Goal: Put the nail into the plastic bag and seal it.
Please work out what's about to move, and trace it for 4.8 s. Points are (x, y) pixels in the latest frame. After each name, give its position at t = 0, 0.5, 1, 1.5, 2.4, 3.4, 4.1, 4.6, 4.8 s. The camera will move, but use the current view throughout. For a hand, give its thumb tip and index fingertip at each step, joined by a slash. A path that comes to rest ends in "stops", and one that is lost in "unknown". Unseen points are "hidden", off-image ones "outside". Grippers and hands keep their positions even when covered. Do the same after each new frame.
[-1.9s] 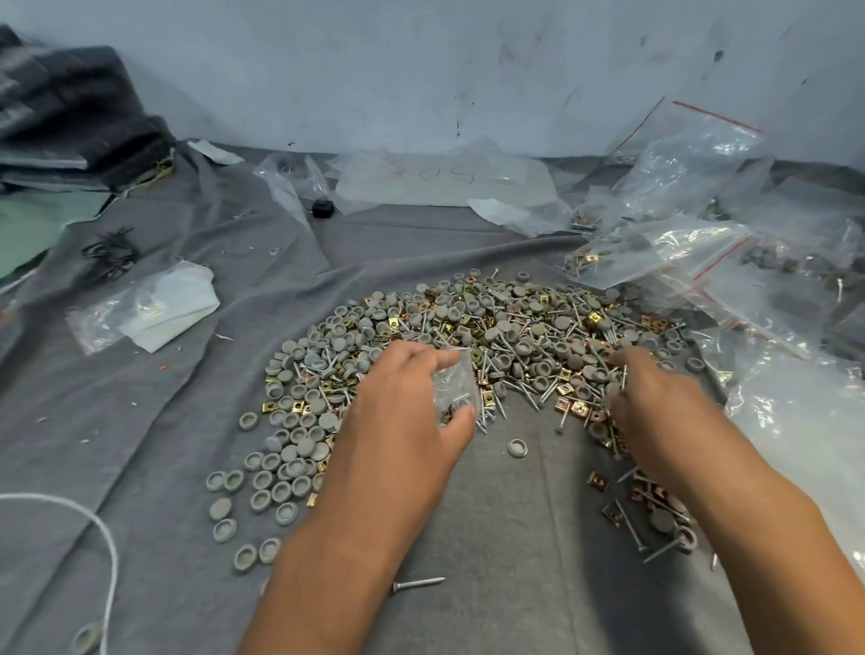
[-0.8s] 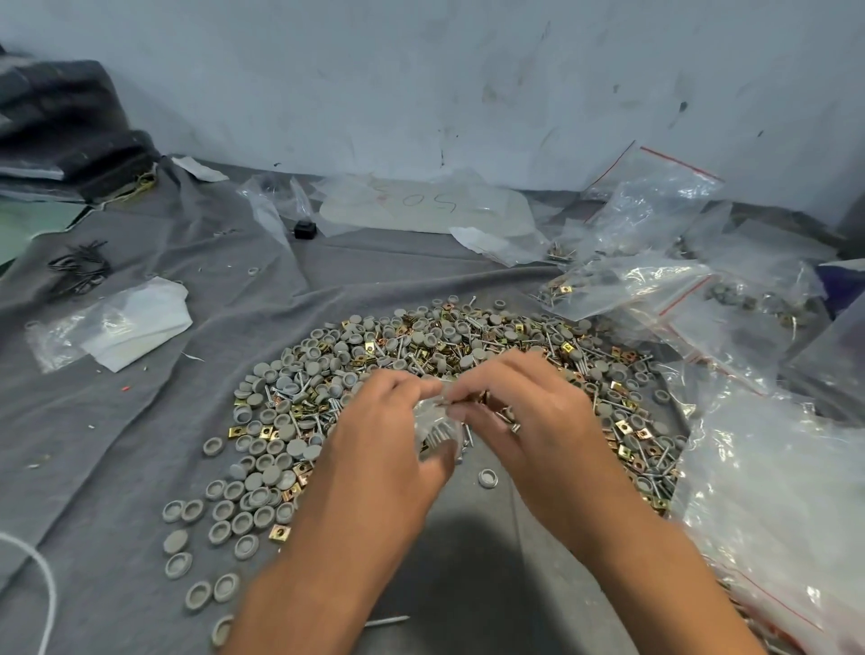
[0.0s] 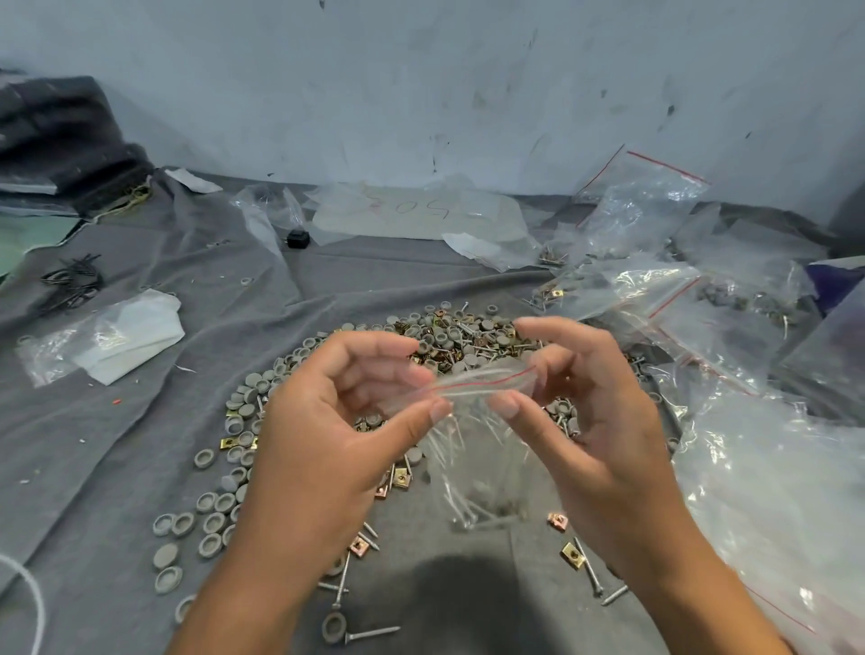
clear zip bag with red strip: (473, 446) (444, 432) (448, 430) (448, 456) (459, 448) (445, 493) (519, 214) (544, 242) (544, 242)
left hand: (456, 408)/(416, 350) (431, 401)/(394, 347) (460, 412)/(406, 347) (459, 416)/(420, 376) (446, 415)/(385, 386) (489, 443)/(436, 393) (350, 331)/(314, 298) (349, 331)/(320, 297) (365, 337)/(339, 304)
right hand: (500, 394)/(507, 342) (516, 384)/(511, 376) (514, 387)/(506, 395) (480, 412)/(473, 418) (515, 398)/(493, 399) (476, 444)/(484, 445) (562, 155)/(566, 162) (711, 446)/(718, 413) (779, 516)/(781, 502)

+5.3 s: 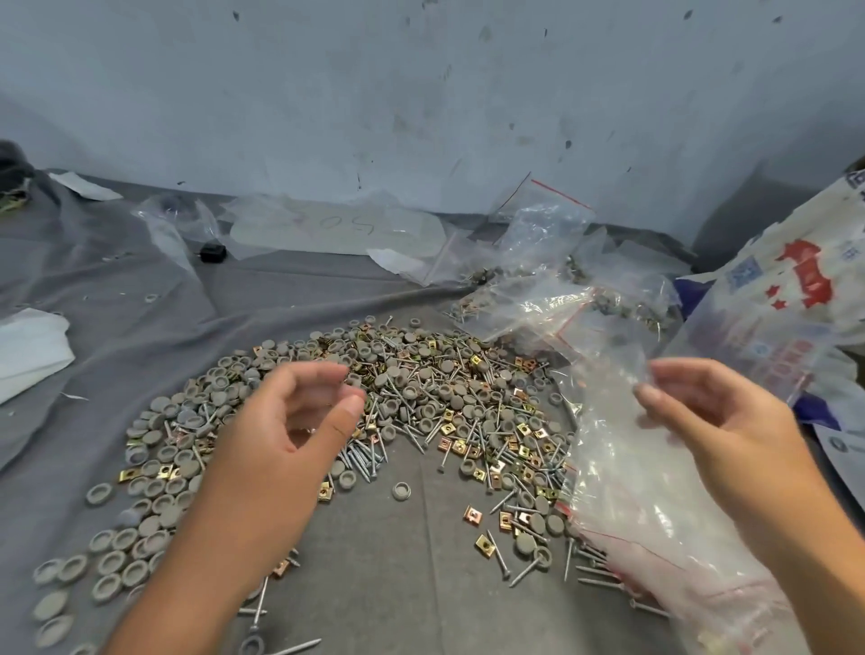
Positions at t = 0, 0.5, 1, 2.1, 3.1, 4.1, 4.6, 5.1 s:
clear zip bag with red strip: (649, 452) (349, 410) (358, 422) (315, 392) (332, 401) (317, 406) (320, 397) (321, 406)
brass square clips: hidden hidden hidden (335, 446) (351, 429) (334, 417) (356, 378) hidden
left hand: (362, 403)/(352, 371) (352, 396)/(353, 390) (378, 463)/(350, 427) (261, 424)/(285, 406) (354, 447)/(350, 389) (355, 425)/(322, 428) (326, 423)/(315, 390) (313, 456)/(318, 378)
right hand: (641, 391)/(642, 370) (434, 435)/(397, 417) (359, 419)/(381, 405) (341, 432)/(327, 447) (349, 443)/(374, 390) (350, 422)/(369, 405) (364, 384)/(374, 372) (327, 428)/(330, 396)

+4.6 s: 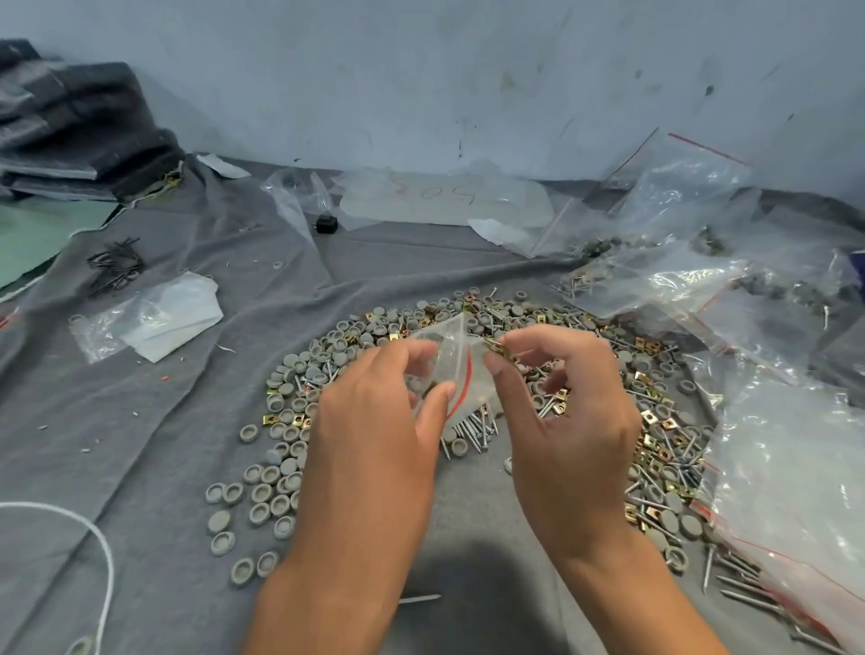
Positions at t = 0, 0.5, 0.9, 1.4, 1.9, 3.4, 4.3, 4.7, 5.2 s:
clear zip bag with red strip: (450, 362) (451, 371) (339, 288) (351, 358) (355, 366) (365, 376) (367, 381) (372, 381) (379, 390)
brass square clips: hidden hidden hidden hidden (403, 426) (431, 397) hidden hidden hidden
grey plastic caps: hidden hidden hidden hidden hidden hidden (414, 483) (417, 463) (411, 415)
left hand: (456, 388)/(445, 354) (442, 420)/(449, 343) (277, 328)/(262, 259) (370, 430)/(376, 374) (382, 437)/(385, 373) (399, 413)/(396, 392) (381, 425)/(379, 372) (383, 426)/(384, 374) (411, 445)/(413, 383)
right hand: (500, 351)/(511, 340) (459, 393)/(467, 360) (475, 395)/(484, 381) (392, 488)/(378, 459) (412, 417)/(407, 421) (434, 410)/(437, 393) (408, 454)/(413, 448) (421, 466)/(410, 470) (407, 419)/(410, 389)

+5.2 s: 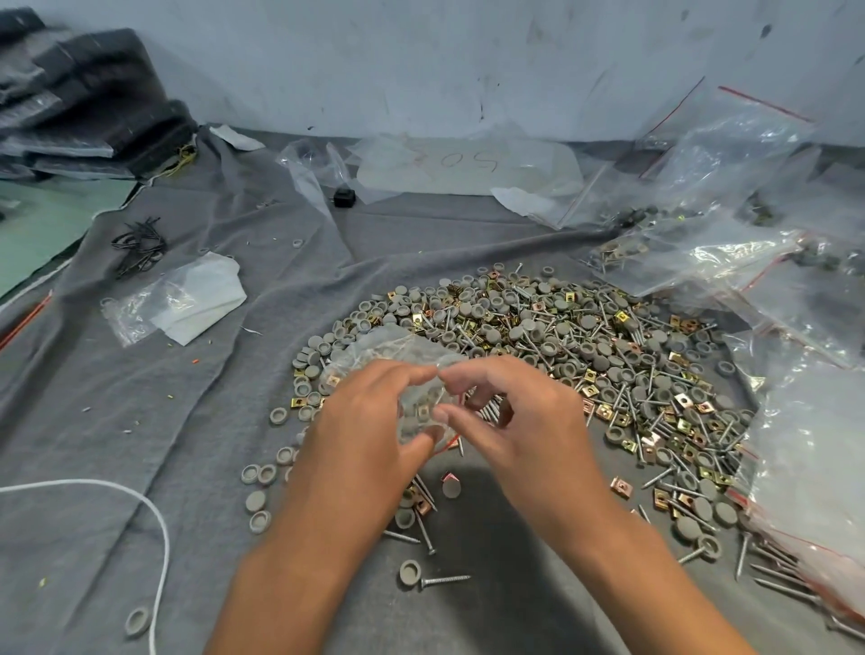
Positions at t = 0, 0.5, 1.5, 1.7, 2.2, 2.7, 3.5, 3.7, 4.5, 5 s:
clear zip bag with red strip: (406, 378) (403, 377) (388, 371) (404, 378) (383, 370) (385, 371) (387, 373) (387, 372) (416, 385) (423, 382)
grey plastic caps: hidden hidden (422, 477) (443, 391) hidden hidden hidden hidden hidden hidden
grey plastic caps: hidden hidden hidden hidden hidden (404, 492) (395, 514) (405, 476) hidden hidden
left hand: (439, 433)/(440, 371) (417, 418)/(409, 359) (399, 413)/(390, 353) (424, 421)/(415, 355) (392, 407)/(380, 348) (394, 405)/(381, 344) (395, 406)/(385, 346) (393, 410)/(386, 350) (435, 439)/(427, 362) (445, 434)/(436, 358)
right hand: (435, 409)/(439, 380) (451, 436)/(437, 426) (409, 492)/(398, 468) (438, 403)/(437, 365) (388, 503)/(381, 469) (392, 485)/(393, 469) (390, 529)/(380, 503) (388, 490)/(386, 469) (549, 394)/(563, 382) (562, 405)/(554, 397)

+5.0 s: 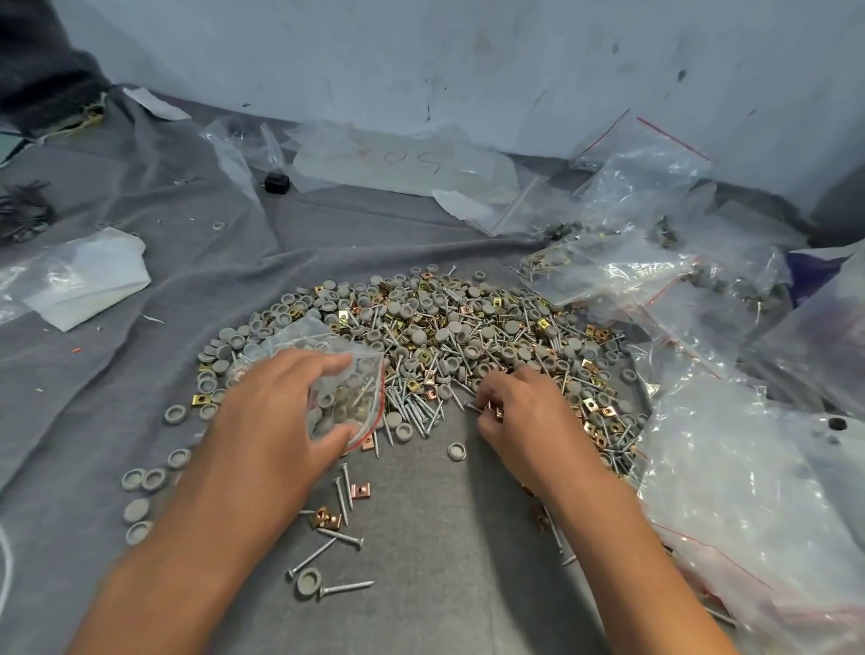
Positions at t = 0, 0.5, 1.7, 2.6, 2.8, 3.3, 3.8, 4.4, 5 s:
clear zip bag with red strip: (338, 381) (339, 382) (335, 383) (335, 385) (335, 385) (330, 373) (343, 388) (388, 385) (417, 398)
steel nails: hidden (470, 413) (429, 399) (440, 383) (421, 379) (356, 402) hidden hidden hidden
left hand: (357, 435)/(353, 357) (359, 437)/(352, 359) (361, 436)/(352, 357) (360, 435)/(353, 356) (360, 436)/(354, 360) (350, 446)/(357, 370) (392, 429)/(381, 359) (360, 385)/(338, 327) (363, 355)/(316, 314)
right hand: (481, 407)/(474, 399) (485, 414)/(481, 412) (420, 403)/(428, 397) (428, 392)/(426, 406) (416, 393)/(417, 384) (357, 413)/(353, 390) (410, 359)/(404, 349) (448, 351)/(435, 351) (494, 337)/(476, 335)

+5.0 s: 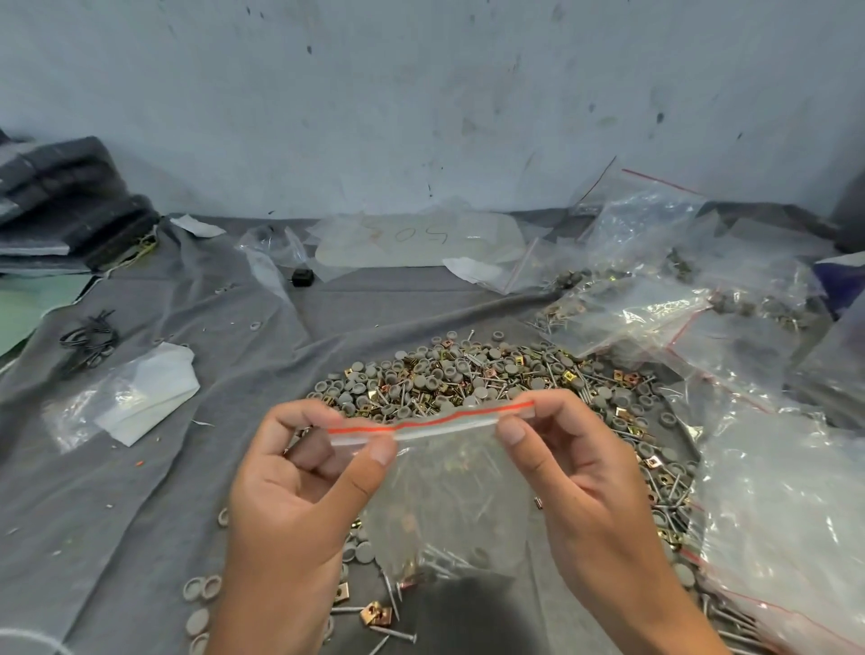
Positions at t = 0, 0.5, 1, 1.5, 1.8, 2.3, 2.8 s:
clear zip bag with red strip: (443, 493) (456, 482) (464, 499) (462, 480) (465, 490) (474, 500) (478, 474)
left hand: (388, 457)/(343, 424) (452, 463)/(390, 405) (436, 473)/(379, 414) (415, 462)/(384, 386) (491, 504)/(423, 411) (429, 576)/(414, 456) (326, 456)/(297, 401)
right hand: (508, 423)/(491, 420) (482, 446)/(500, 417) (491, 463)/(533, 390) (539, 419)/(512, 386) (457, 507)/(488, 408) (529, 464)/(516, 425) (518, 414)/(529, 383)

